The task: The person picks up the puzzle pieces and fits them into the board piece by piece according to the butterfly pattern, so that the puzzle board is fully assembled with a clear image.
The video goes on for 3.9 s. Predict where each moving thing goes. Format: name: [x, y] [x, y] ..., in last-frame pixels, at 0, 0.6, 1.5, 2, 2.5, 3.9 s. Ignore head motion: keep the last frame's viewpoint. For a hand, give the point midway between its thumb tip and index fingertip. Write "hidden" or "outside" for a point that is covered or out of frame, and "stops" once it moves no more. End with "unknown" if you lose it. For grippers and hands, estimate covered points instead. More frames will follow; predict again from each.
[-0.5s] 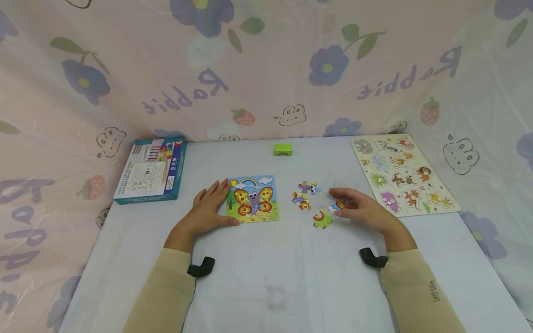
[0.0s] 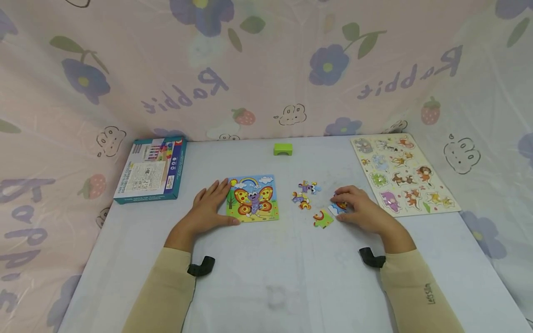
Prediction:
blue sky-and-cloud puzzle piece: [337, 208] [341, 205] [322, 197] [299, 202] [278, 195] [265, 183]
right hand: [337, 211] [340, 207] [323, 194] [304, 200] [282, 187] [262, 199]

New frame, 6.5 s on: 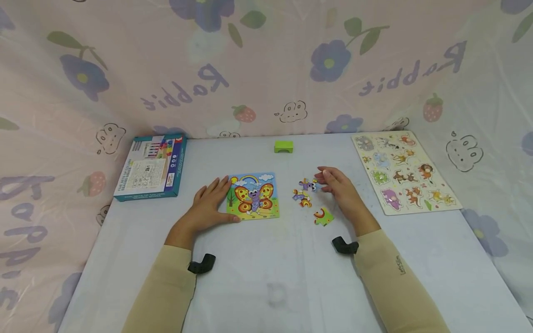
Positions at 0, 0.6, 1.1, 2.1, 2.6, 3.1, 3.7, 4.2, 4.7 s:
green corner puzzle piece: [324, 216] [324, 216] [324, 217] [289, 210] [265, 210] [241, 209] [238, 209] stops
right hand: [324, 171] [323, 205] [329, 222] [291, 208] [268, 206] [246, 205] [243, 207] [238, 213] [243, 210]

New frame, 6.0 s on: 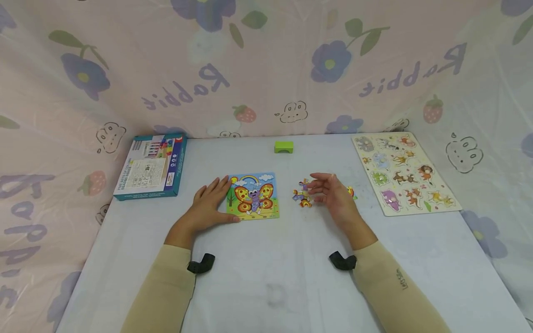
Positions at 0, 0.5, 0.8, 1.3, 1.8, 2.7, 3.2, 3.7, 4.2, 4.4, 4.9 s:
butterfly lower-body puzzle piece: [301, 198] [301, 198] [301, 197] [299, 197] [301, 199] [283, 201] [263, 207] [254, 207] stops
right hand: [323, 175] [316, 184] [305, 199] [306, 200] [303, 198] [285, 201] [263, 206] [256, 203] [264, 201] [261, 215] [265, 218]

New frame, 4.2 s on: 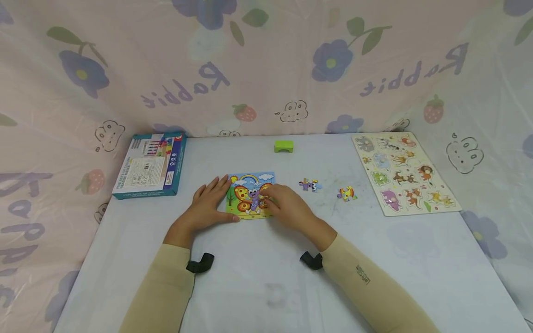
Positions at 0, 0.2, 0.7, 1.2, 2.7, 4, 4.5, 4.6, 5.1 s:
right hand: [264, 201] [260, 215] [265, 218] [267, 224] [268, 222] [267, 208] [265, 226] stops

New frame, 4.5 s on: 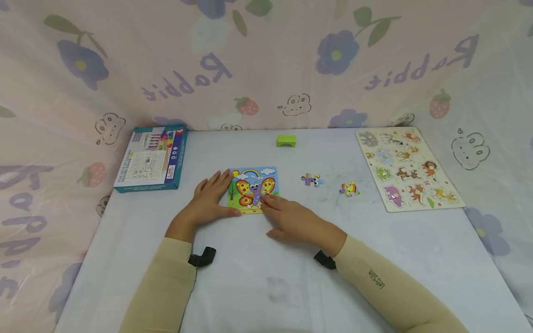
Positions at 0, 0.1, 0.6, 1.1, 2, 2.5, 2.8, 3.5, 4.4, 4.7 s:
purple butterfly-face puzzle piece: [311, 180] [311, 180] [311, 180] [311, 180] [313, 181] [314, 182] [311, 180] [281, 190] [258, 188] [257, 189]
right hand: [267, 221] [267, 221] [269, 219] [317, 179] [321, 179] [322, 180] [321, 176] [291, 183] [262, 181] [262, 180]

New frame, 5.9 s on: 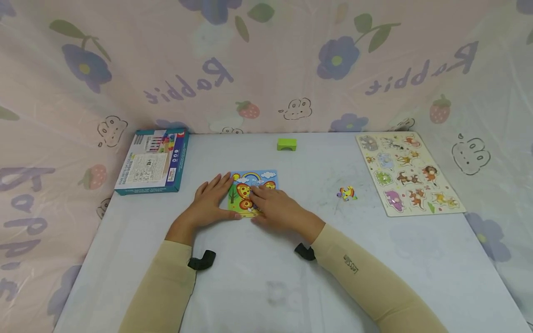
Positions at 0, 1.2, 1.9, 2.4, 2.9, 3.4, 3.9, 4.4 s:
right hand: [252, 208] [251, 208] [293, 185] [349, 168] [362, 169] [345, 186] [344, 197] [341, 189]

